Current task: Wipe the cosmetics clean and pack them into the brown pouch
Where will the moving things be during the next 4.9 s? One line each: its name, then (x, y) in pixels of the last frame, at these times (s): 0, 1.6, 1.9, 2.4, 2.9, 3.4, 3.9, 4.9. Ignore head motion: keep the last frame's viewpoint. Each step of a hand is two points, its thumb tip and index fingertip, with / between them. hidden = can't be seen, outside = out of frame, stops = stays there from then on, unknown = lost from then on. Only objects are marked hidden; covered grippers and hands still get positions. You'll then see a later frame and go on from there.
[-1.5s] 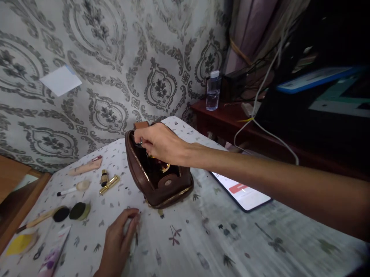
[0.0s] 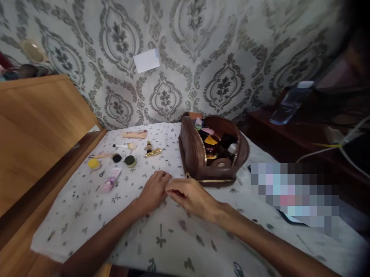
wooden-handled makeup brush: (103, 155) (100, 150) (148, 180) (148, 187) (150, 188) (149, 188) (146, 187) (144, 191)
white wipe: hidden hidden (139, 183) (127, 189) (149, 196) (139, 183) (127, 170) (124, 194)
left hand: (169, 187)/(172, 184) (103, 152)/(103, 149) (137, 182)/(141, 180) (126, 189)/(132, 178) (148, 200)/(153, 184) (137, 185)/(142, 179) (126, 163)/(131, 163) (133, 171)/(132, 183)
right hand: (170, 191)/(168, 199) (138, 197)/(142, 201) (149, 186)/(151, 177) (155, 192)/(152, 189) (155, 192)/(154, 192) (155, 194)/(153, 193) (150, 192)/(149, 193) (145, 196)/(144, 197)

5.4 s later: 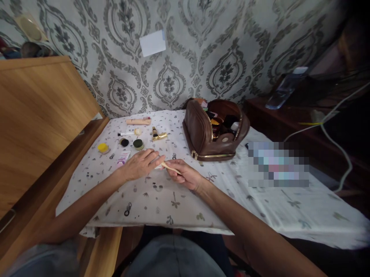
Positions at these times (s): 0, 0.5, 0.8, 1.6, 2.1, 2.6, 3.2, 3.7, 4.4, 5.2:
wooden-handled makeup brush: (167, 166) (161, 170) (160, 162) (163, 156) (166, 162) (166, 167) (164, 170) (162, 170) (161, 170) (158, 168)
white wipe: (158, 165) (145, 170) (148, 162) (155, 160) (154, 163) (151, 168) (160, 175) (153, 178) (158, 178) (145, 170)
left hand: (154, 162)/(164, 158) (153, 174)/(152, 171) (152, 144)/(156, 155) (145, 143)/(154, 149) (159, 153)/(159, 156) (153, 160)/(153, 159) (161, 169)/(163, 165) (154, 169)/(158, 169) (157, 170)/(160, 169) (144, 164)/(146, 164)
right hand: (165, 163)/(164, 170) (160, 173)/(160, 177) (163, 167)/(159, 164) (167, 162)/(162, 159) (164, 164)/(166, 165) (176, 164)/(173, 162) (171, 172)/(171, 170) (171, 173)/(172, 174) (170, 173)/(168, 172) (170, 173)/(168, 172)

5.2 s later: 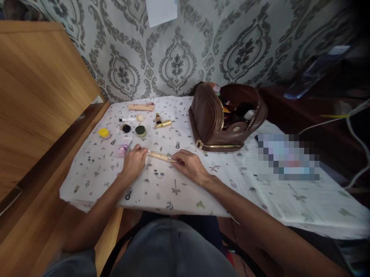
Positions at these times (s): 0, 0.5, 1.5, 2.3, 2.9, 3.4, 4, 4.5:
white wipe: (146, 157) (165, 167) (166, 167) (166, 166) (150, 157) (148, 156) (154, 158) (151, 156)
left hand: (146, 151)/(148, 152) (165, 161)/(168, 161) (165, 160)/(168, 159) (167, 160)/(168, 160) (152, 149)/(153, 148) (149, 147)/(150, 148) (156, 150)/(158, 150) (153, 147)/(156, 147)

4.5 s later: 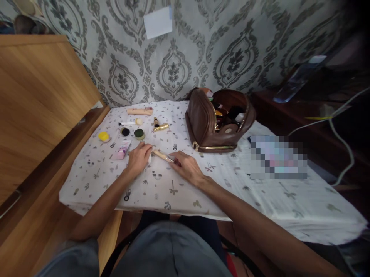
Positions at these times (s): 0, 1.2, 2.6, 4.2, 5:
wooden-handled makeup brush: (159, 154) (162, 152) (212, 143) hidden hidden
white wipe: (150, 158) (156, 156) (196, 159) (192, 160) (192, 156)
left hand: (151, 149)/(154, 149) (158, 148)/(161, 148) (202, 152)/(200, 153) (195, 154)/(193, 157) (194, 154)/(195, 155)
right hand: (170, 162)/(168, 158) (174, 158)/(171, 158) (225, 139)/(215, 148) (217, 106)/(212, 101) (246, 84)/(247, 98)

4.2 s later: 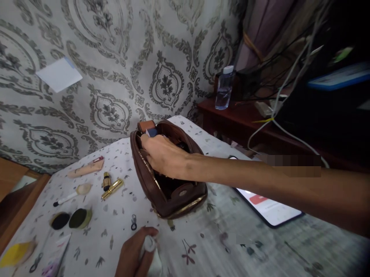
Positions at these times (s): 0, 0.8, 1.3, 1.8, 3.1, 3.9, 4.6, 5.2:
white wipe: (152, 252) (150, 246) outside (91, 269) (15, 263) (103, 268) (106, 261) outside
small jar with yellow lid: (17, 255) (17, 255) (17, 255) (17, 255) hidden (126, 236) (124, 235) (124, 241)
left hand: (152, 242)/(156, 237) (150, 244)/(156, 235) (138, 246)/(145, 247) (92, 260)/(97, 261) (20, 253)/(22, 247) (100, 247)/(105, 250) (99, 261)/(116, 231) (101, 254)/(108, 261)
right hand: (152, 158)/(144, 153) (144, 156)/(160, 171) (117, 261)/(128, 271) (92, 264)/(94, 255) (101, 271)/(96, 272) outside/(112, 247) outside/(112, 259) outside/(107, 260)

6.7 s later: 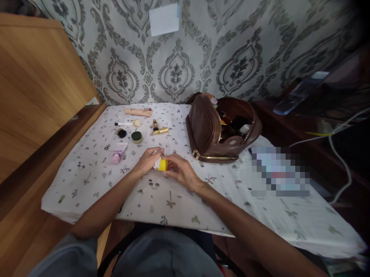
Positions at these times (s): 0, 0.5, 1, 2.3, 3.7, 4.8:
white wipe: (157, 162) (158, 159) (166, 155) (162, 156) (158, 158) (163, 162)
small jar with yellow lid: (162, 165) (165, 163) (172, 155) (167, 159) (167, 157) (171, 157)
left hand: (165, 149)/(163, 157) (164, 147)/(163, 154) (170, 158)/(169, 146) (165, 152)/(165, 160) (163, 144)/(163, 158) (169, 147)/(166, 158)
right hand: (162, 172)/(161, 159) (161, 170)/(164, 162) (168, 162)/(171, 152) (164, 164)/(167, 158) (167, 163)/(169, 155) (165, 162)/(168, 150)

